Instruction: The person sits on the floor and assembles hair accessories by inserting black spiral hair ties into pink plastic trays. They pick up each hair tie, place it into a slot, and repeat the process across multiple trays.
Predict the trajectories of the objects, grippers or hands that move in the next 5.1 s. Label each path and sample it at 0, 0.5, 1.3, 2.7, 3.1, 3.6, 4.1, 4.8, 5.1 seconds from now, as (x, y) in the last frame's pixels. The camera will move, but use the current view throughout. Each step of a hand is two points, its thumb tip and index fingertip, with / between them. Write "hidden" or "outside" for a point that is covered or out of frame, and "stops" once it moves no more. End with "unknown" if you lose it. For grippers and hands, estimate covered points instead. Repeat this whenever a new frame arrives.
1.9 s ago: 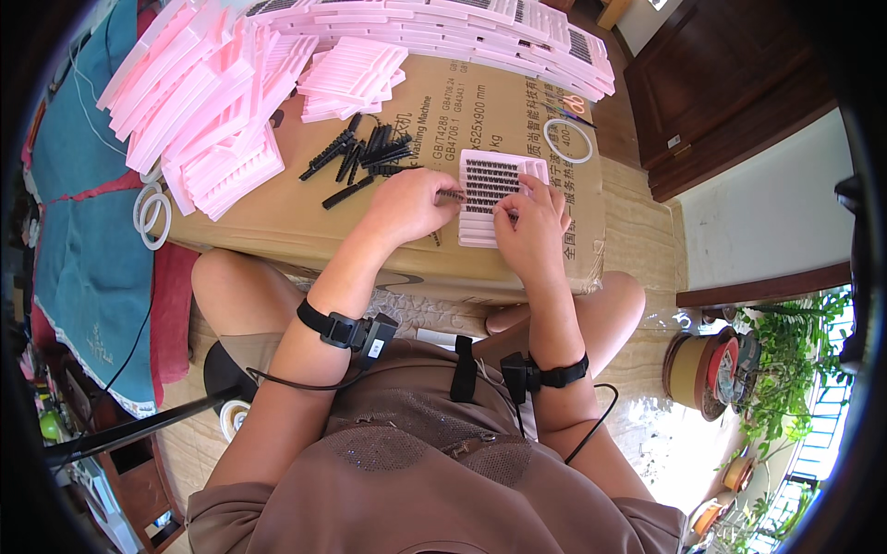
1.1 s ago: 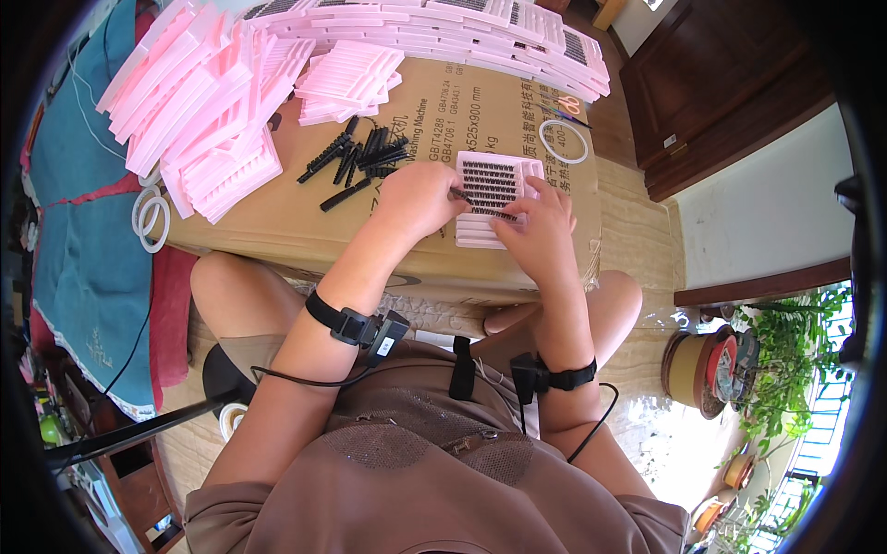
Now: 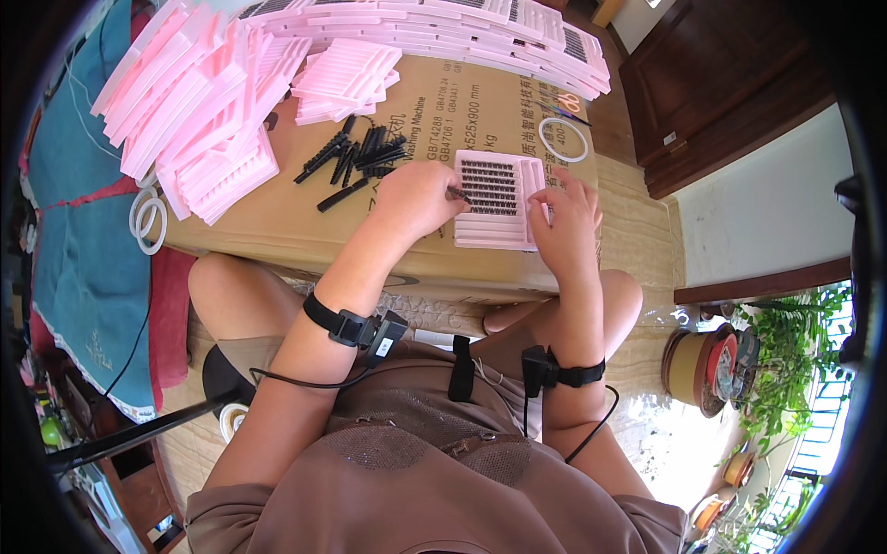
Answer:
pink tray with black strips: (498, 201) (497, 199) (502, 183) stops
bunch of black strips: (457, 194) (456, 194) (423, 165) (444, 184) (444, 184) (446, 183) (457, 186) stops
single black strip: hidden hidden (461, 174) (475, 202) (476, 201) (476, 202) (486, 205) stops
left hand: (461, 208)/(456, 197) (459, 209)/(450, 194) (422, 141)/(443, 154) (445, 194)/(449, 187) (444, 194)/(448, 187) (453, 196)/(453, 188) (460, 201)/(454, 188) stops
right hand: (537, 208)/(532, 204) (498, 216)/(480, 214) (468, 161)/(469, 158) (489, 204)/(492, 202) (487, 203)/(492, 202) (487, 204)/(491, 203) (496, 213)/(504, 209) (510, 209)/(519, 212) (542, 210)/(536, 205)

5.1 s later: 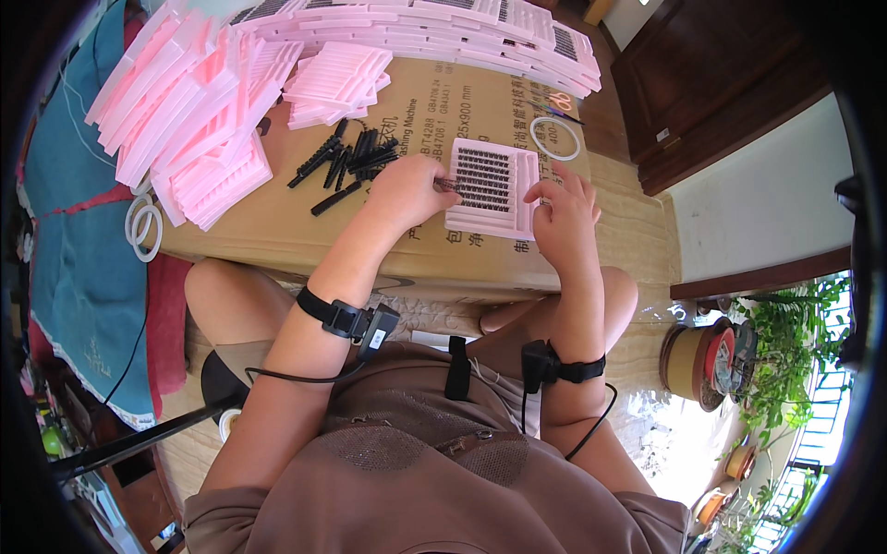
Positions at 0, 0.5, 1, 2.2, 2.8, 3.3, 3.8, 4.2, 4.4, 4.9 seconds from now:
bunch of black strips: (446, 184) (430, 186) (429, 158) (440, 199) (440, 199) (442, 197) (441, 196) (441, 196) (441, 197) (416, 161)
left hand: (454, 201)/(444, 190) (446, 193)/(442, 187) (439, 151)/(476, 139) (446, 209)/(444, 200) (449, 217)/(443, 204) (453, 214)/(446, 204) unknown
right hand: (535, 209)/(529, 205) (481, 214)/(467, 208) (446, 173)/(444, 175) (485, 217)/(486, 213) (484, 217)/(486, 214) (503, 219)/(513, 217) (506, 217)/(515, 218) (531, 217)/(521, 212) (511, 221)/(496, 219) (458, 181)/(462, 171)

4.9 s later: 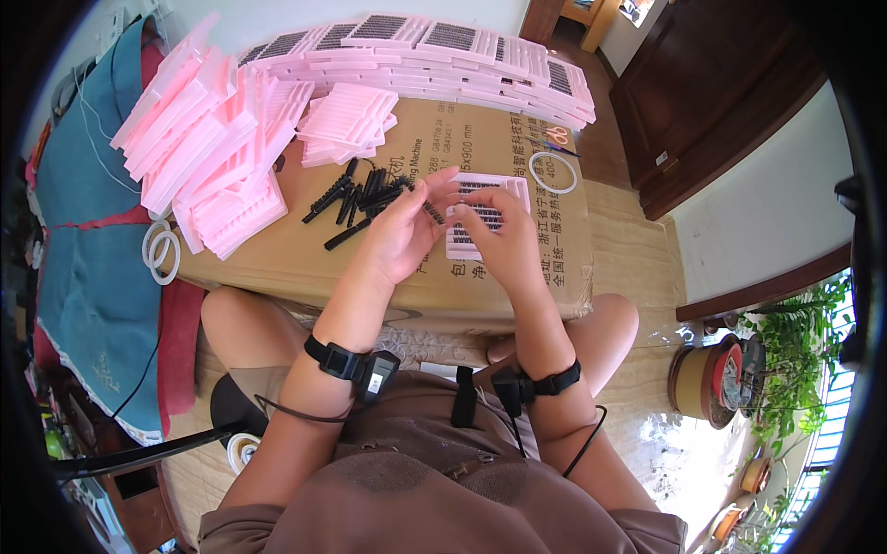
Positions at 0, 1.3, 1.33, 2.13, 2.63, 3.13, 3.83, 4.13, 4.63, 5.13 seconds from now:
pink tray with black strips: (486, 216) (487, 217) (487, 217) (486, 217) (487, 217) (487, 217) (488, 215) (489, 210) outside (311, 30)
single black strip: (435, 215) (471, 247) (471, 247) (473, 249) (477, 248) (477, 249) hidden hidden hidden hidden
left hand: (422, 179)/(452, 174) (438, 240)/(444, 236) (438, 240)/(444, 236) (451, 246)/(447, 236) (453, 247)/(445, 238) (449, 248)/(444, 239) (443, 247)/(444, 240) (443, 239)/(448, 234) (441, 214)/(443, 222) (446, 225)/(448, 230)
right hand: (461, 217)/(465, 208) (484, 248)/(485, 245) (483, 249)/(485, 246) (482, 248)/(484, 246) (502, 251)/(510, 248) (501, 249)/(511, 248) (477, 257)/(464, 252) (493, 259)/(495, 251) (401, 35)/(402, 27) (305, 51)/(302, 53)

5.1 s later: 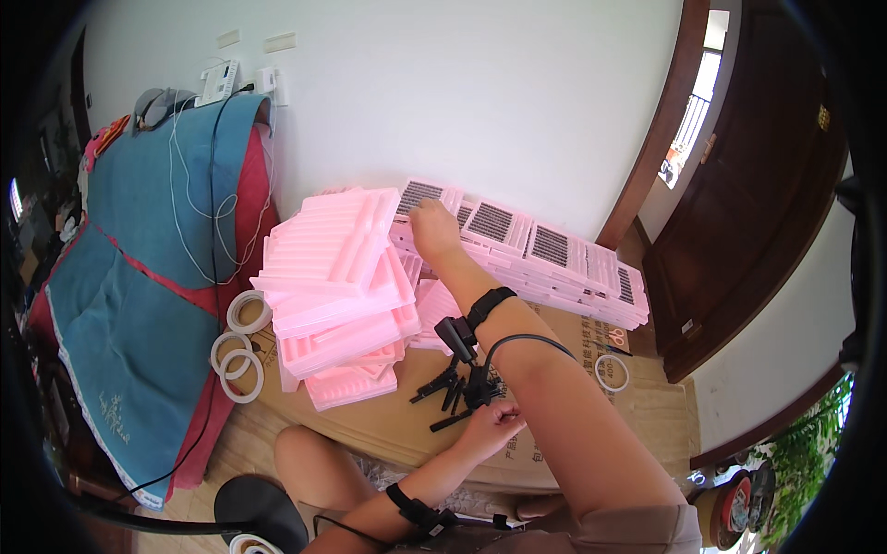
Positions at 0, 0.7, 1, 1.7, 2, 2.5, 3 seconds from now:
empty pink slotted tray: (438, 303) (460, 302) (468, 299) (602, 364) (562, 384) (536, 405) (544, 411)
left hand: (528, 417)/(525, 419) (530, 411)/(530, 415) (526, 406)/(525, 413) (512, 390)/(525, 391) (493, 376)/(496, 360) (482, 408)/(485, 393) (511, 424)/(516, 419)
right hand: (419, 223)/(415, 223) (455, 338)/(464, 329) (474, 324)/(481, 315) (615, 391)/(622, 384) (570, 418)/(579, 415) (613, 348)/(612, 345) (603, 336)/(609, 327)

